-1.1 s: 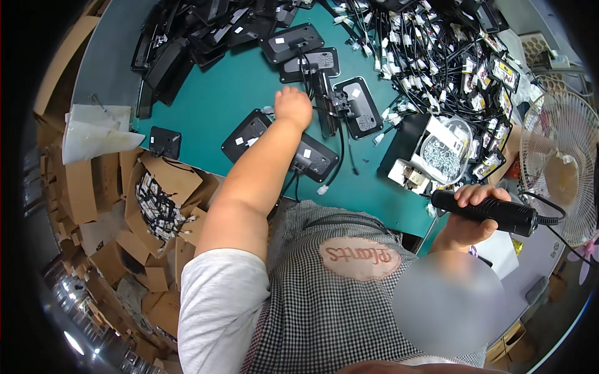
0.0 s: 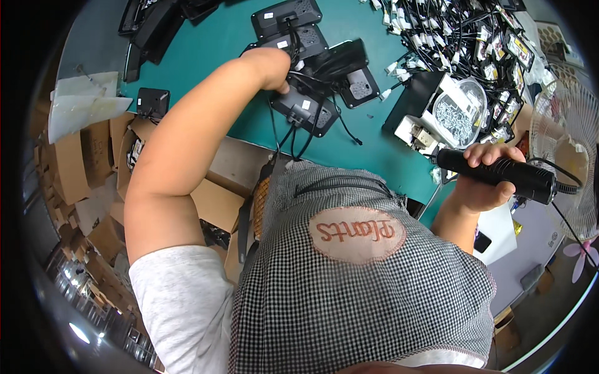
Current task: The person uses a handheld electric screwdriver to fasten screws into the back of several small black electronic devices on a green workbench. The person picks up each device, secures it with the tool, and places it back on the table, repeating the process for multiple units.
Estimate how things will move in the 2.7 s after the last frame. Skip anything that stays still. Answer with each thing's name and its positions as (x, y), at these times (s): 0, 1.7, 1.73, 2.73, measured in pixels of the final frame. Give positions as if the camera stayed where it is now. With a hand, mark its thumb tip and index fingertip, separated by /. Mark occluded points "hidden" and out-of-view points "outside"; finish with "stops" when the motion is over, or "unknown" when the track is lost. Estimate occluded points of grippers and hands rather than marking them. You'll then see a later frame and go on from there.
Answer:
black electric screwdriver: (496, 174) (500, 177) (502, 178) (490, 151)
bunch of black devices with cables: (311, 73) (300, 99) (302, 100) (148, 223)
left hand: (287, 87)/(277, 71) (297, 129)/(286, 124) (297, 122)/(287, 117) (134, 252)/(137, 256)
right hand: (511, 196)/(512, 150) (514, 194)/(514, 152) (515, 195)/(514, 153) (528, 176)/(512, 118)

